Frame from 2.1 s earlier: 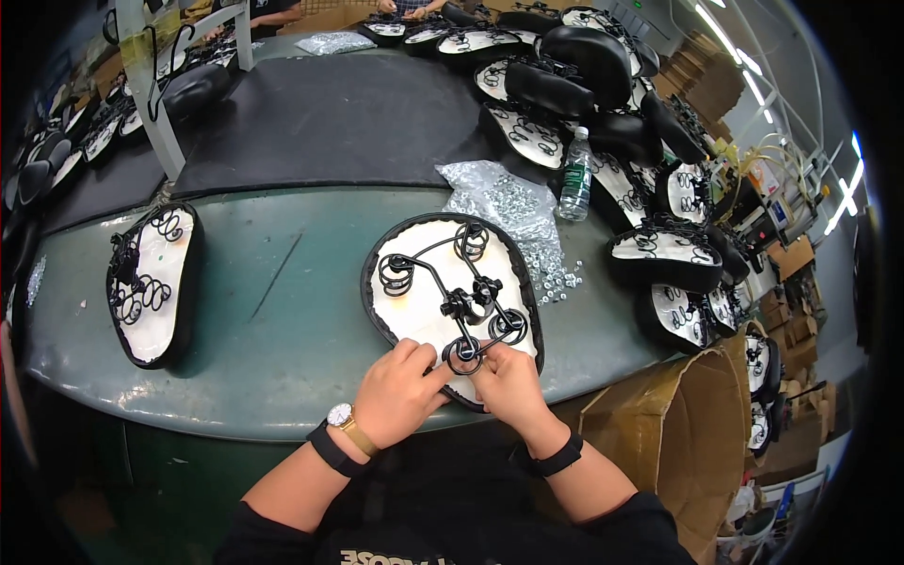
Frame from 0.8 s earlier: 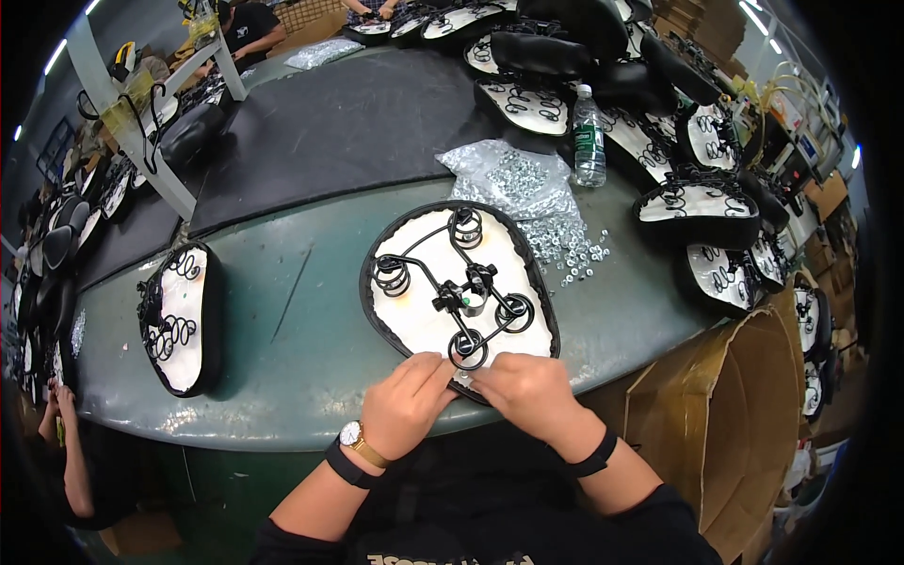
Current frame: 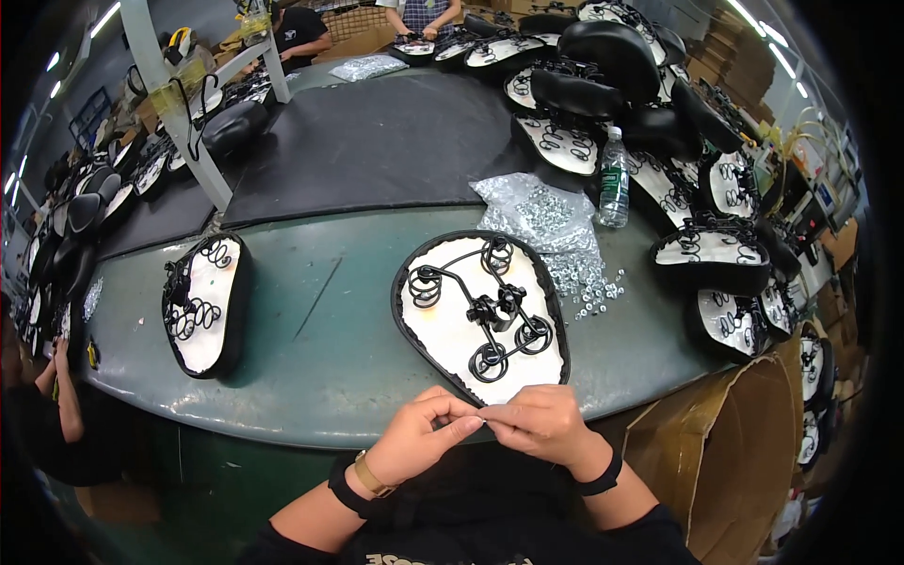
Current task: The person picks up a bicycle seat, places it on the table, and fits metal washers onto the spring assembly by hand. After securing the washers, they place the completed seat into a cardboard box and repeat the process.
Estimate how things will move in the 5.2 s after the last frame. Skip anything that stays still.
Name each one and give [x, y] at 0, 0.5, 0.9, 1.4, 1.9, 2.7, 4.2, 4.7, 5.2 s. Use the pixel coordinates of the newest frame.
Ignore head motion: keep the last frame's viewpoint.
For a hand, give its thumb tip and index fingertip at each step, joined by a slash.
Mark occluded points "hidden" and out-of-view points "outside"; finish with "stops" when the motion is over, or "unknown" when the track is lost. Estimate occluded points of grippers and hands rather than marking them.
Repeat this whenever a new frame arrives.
small silver washer nut: [483, 421] [459, 369] [476, 361] hidden hidden hidden hidden hidden hidden
left hand: [476, 424]/[478, 419] [453, 376]/[454, 365] [461, 365]/[466, 356] [473, 365]/[462, 356] [458, 366]/[465, 361] [499, 437]/[486, 366] [482, 424]/[473, 370] [480, 423]/[478, 359] [466, 418]/[468, 361]
right hand: [494, 417]/[484, 411] [508, 386]/[502, 376] [511, 379]/[511, 375] [502, 389]/[496, 380] [498, 394]/[497, 389] [494, 394]/[493, 380] [493, 388]/[480, 368] [492, 389]/[488, 375] [484, 397]/[485, 376]

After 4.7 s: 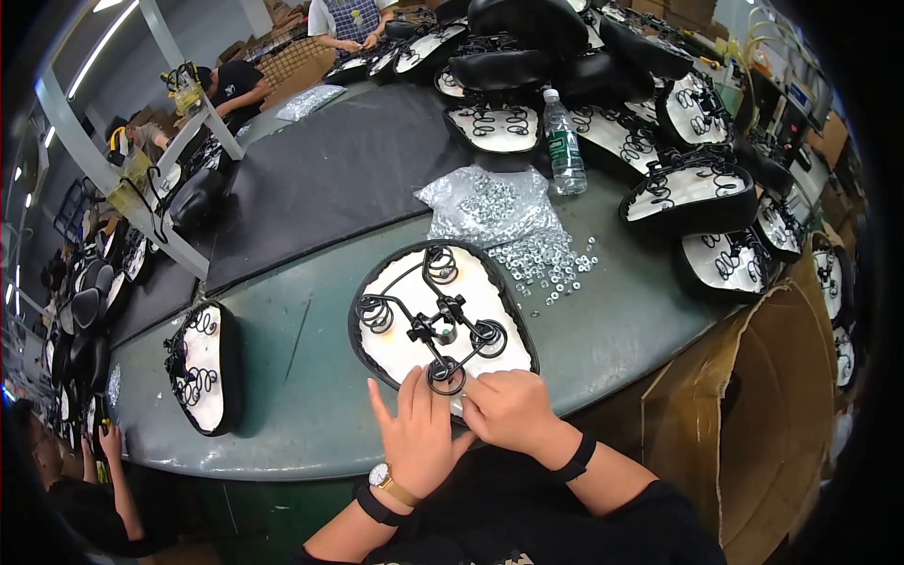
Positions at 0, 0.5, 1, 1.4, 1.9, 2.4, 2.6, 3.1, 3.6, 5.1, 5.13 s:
bicycle seat with white underside and black springs: [442, 328] [439, 329] [445, 333] [446, 341] [796, 317] hidden hidden hidden hidden hidden hidden
bicycle seat with white underside, springs and green dot: [203, 367] [203, 367] [203, 367] [213, 369] [306, 364] [385, 358] [380, 358] [394, 358] [405, 332] [391, 360] [387, 360]
left hand: [470, 429]/[447, 370] [455, 427]/[438, 374] [364, 381]/[338, 348] [255, 355]/[239, 336] [354, 409]/[336, 414] [338, 396]/[314, 381] [356, 411]/[320, 381] [338, 398]/[331, 352] [423, 423]/[423, 402] [446, 458]/[450, 405] [435, 459]/[441, 409]
right hand: [469, 396]/[460, 383] [462, 405]/[457, 385] [549, 320]/[547, 293] [530, 362]/[512, 329] [788, 381]/[793, 357] [771, 438]/[772, 434] [727, 328]/[725, 307] [573, 299]/[571, 292] [555, 327]/[559, 320] [502, 382]/[500, 370] [499, 386]/[497, 375]

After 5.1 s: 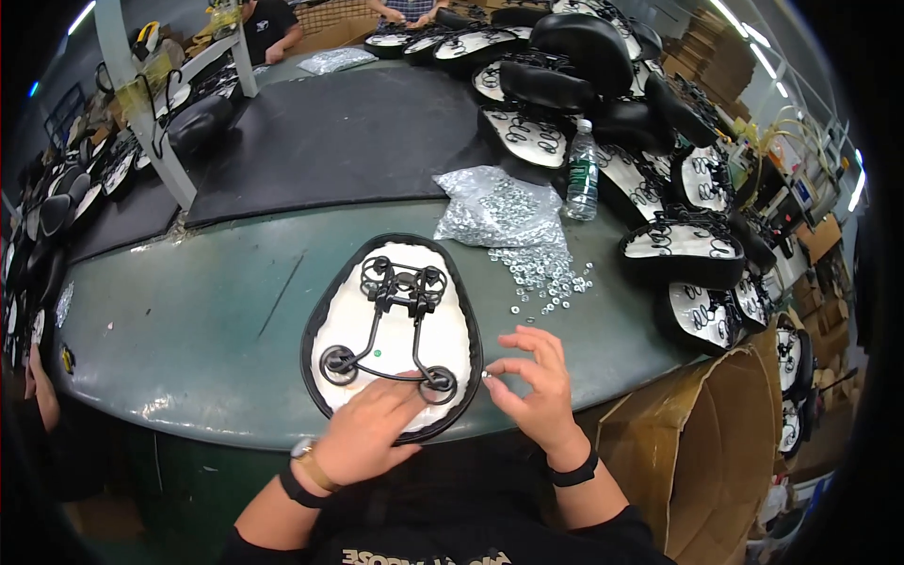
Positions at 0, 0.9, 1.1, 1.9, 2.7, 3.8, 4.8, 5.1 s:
bicycle seat with white underside, springs and green dot: [393, 335] [366, 340] [370, 337] [369, 342] [368, 330] [365, 317] stops
small silver washer nut: [484, 374] [439, 399] [432, 392] hidden hidden hidden hidden hidden
left hand: [412, 446]/[431, 396] [407, 443]/[393, 412] [414, 444]/[391, 392] [396, 446]/[389, 399] [379, 429]/[375, 387] [372, 412]/[363, 367] [372, 411]/[357, 362] [348, 416]/[342, 374]
right hand: [490, 382]/[492, 370] [450, 403]/[443, 394] [440, 393]/[439, 385] [417, 387]/[411, 382] [414, 423]/[403, 385] [395, 411]/[381, 378] [406, 410]/[384, 384] [418, 405]/[402, 385]

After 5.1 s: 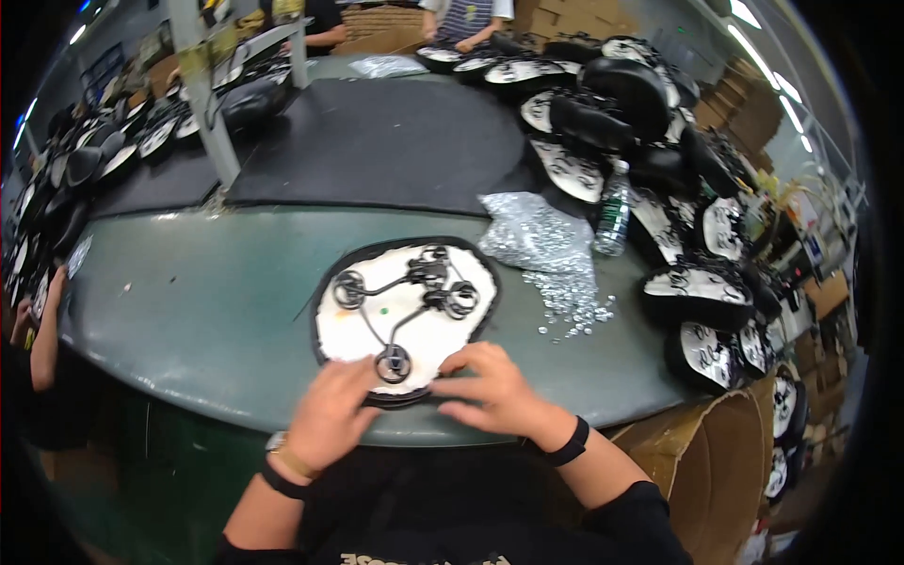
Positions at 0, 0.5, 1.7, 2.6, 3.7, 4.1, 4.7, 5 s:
bicycle seat with white underside, springs and green dot: [404, 316] [455, 349] [483, 349] stops
small silver washer nut: hidden hidden [550, 418] [482, 411] hidden hidden hidden hidden
left hand: [373, 412]/[375, 370] [490, 457]/[487, 445] [476, 457]/[493, 446] [441, 403]/[444, 394] [445, 404]/[448, 390] [457, 457]/[456, 415] [466, 445]/[455, 402] [464, 443]/[465, 399]
right hand: [445, 408]/[435, 387] [538, 342]/[539, 333] [547, 421]/[550, 415] [489, 418]/[491, 410] [475, 422]/[479, 418] stops

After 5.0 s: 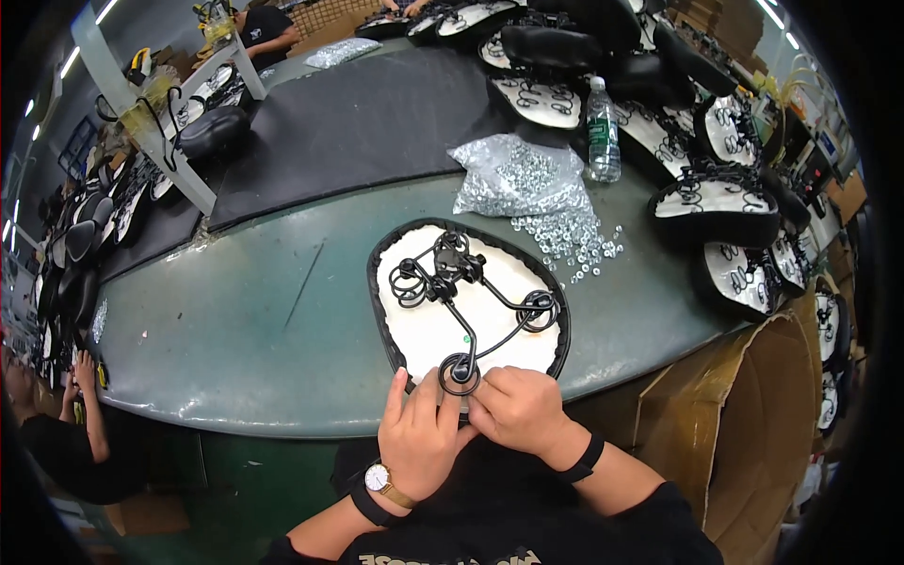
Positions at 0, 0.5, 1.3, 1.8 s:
left hand: [473, 420]/[461, 374] [461, 421]/[450, 376] [467, 425]/[448, 395] [453, 426]/[444, 386]

